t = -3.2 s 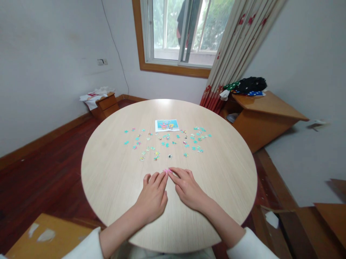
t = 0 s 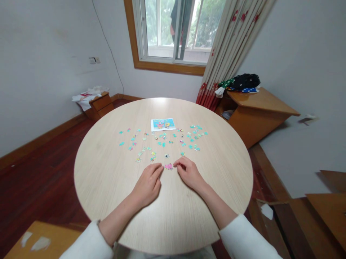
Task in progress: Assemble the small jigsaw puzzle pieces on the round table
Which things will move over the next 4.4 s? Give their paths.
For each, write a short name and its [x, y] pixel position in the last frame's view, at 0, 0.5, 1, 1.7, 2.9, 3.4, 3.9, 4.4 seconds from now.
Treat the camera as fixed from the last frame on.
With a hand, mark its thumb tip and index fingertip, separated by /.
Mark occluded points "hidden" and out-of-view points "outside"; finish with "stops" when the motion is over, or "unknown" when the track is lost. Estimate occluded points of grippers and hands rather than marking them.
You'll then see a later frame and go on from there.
pink, white and black puzzle piece: [182, 141] [182, 141] [182, 142] [176, 165] [169, 163] stops
left hand: [156, 178]/[166, 167] [157, 179]/[167, 168] [154, 175]/[162, 166] [160, 182]/[170, 172] [160, 183]/[171, 172] [160, 183]/[171, 172] [160, 183]/[171, 172] [159, 180]/[169, 167]
right hand: [178, 165]/[173, 168] [177, 169]/[171, 172] [185, 148]/[180, 143] [177, 167]/[177, 168] [169, 162]/[168, 163] [171, 162]/[169, 164] stops

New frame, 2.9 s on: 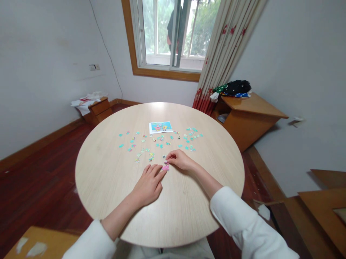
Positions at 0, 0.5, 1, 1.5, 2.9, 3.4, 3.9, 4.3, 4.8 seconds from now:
teal puzzle piece with pink tip: [175, 132] [175, 132] [175, 132] [175, 132] [175, 132] [175, 132] [175, 131] [173, 138] [175, 159]
left hand: [158, 181]/[169, 171] [159, 181]/[168, 171] [159, 181]/[168, 172] [157, 179]/[167, 167] [155, 176]/[163, 168] [130, 173]/[132, 163] [128, 170]/[127, 160] stops
right hand: [166, 162]/[166, 163] [169, 162]/[167, 164] [168, 163]/[168, 164] [169, 163]/[169, 165] [192, 188]/[187, 176] [202, 176]/[202, 163] [178, 141]/[175, 135] [175, 144]/[173, 145] [181, 170]/[173, 166]

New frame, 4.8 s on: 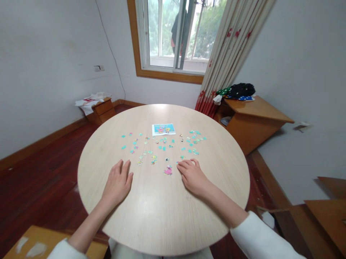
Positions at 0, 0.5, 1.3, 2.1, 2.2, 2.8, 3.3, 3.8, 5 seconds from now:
teal puzzle piece with pink tip: [178, 163] [158, 191] [148, 180] [147, 178] [148, 178] [149, 179] [158, 180] [169, 164] [169, 163]
left hand: [131, 173]/[128, 162] [136, 186]/[142, 183] [149, 184]/[147, 177] [147, 180]/[147, 178] [146, 180]/[148, 178] [146, 179]/[147, 180] [154, 180]/[155, 183] [163, 173]/[164, 173] [169, 188]/[174, 175]
right hand: [184, 174]/[175, 170] [165, 210]/[154, 198] [174, 172]/[167, 167] [175, 171]/[169, 166] [175, 172]/[169, 166] [175, 172]/[168, 166] [167, 178]/[162, 173] [171, 166]/[166, 163] [169, 161]/[169, 161]

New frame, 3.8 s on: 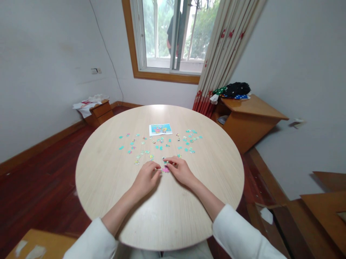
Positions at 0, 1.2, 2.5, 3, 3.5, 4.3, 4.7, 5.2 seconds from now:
left hand: [159, 171]/[161, 172] [166, 186]/[170, 173] [166, 186]/[171, 173] [157, 173]/[162, 170] [150, 169]/[157, 166] [141, 190]/[146, 179] [129, 180]/[131, 171] [127, 160]/[128, 152]
right hand: [167, 165]/[163, 162] [166, 160]/[166, 160] [167, 160]/[167, 158] [172, 161]/[166, 163] [176, 162]/[168, 160] [187, 195]/[185, 179] [204, 184]/[204, 169] [209, 174]/[212, 163]

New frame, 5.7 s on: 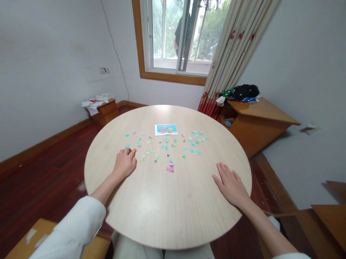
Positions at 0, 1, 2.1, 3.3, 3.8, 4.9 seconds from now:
teal and pink puzzle piece: [135, 150] [133, 155] [145, 156] [168, 161] stops
left hand: [133, 157]/[136, 150] [133, 158]/[136, 158] [146, 158]/[143, 157] [167, 161]/[166, 159] stops

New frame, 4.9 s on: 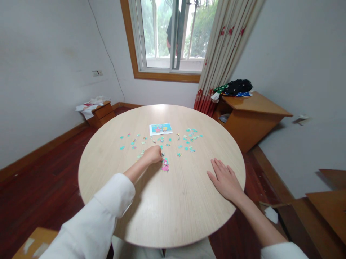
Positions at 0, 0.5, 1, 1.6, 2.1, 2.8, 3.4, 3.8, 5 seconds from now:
teal and pink puzzle piece: [145, 137] [145, 137] [145, 137] [143, 139] [131, 161] [127, 164] [128, 165] [128, 165] [141, 164]
left hand: [161, 160]/[159, 159] [145, 146]/[147, 146] [127, 142]/[130, 138] [138, 144]/[142, 140] [124, 164]/[134, 163] [125, 165]/[129, 166] [125, 167]/[127, 165] [128, 167]/[126, 168] [141, 163]/[138, 167]

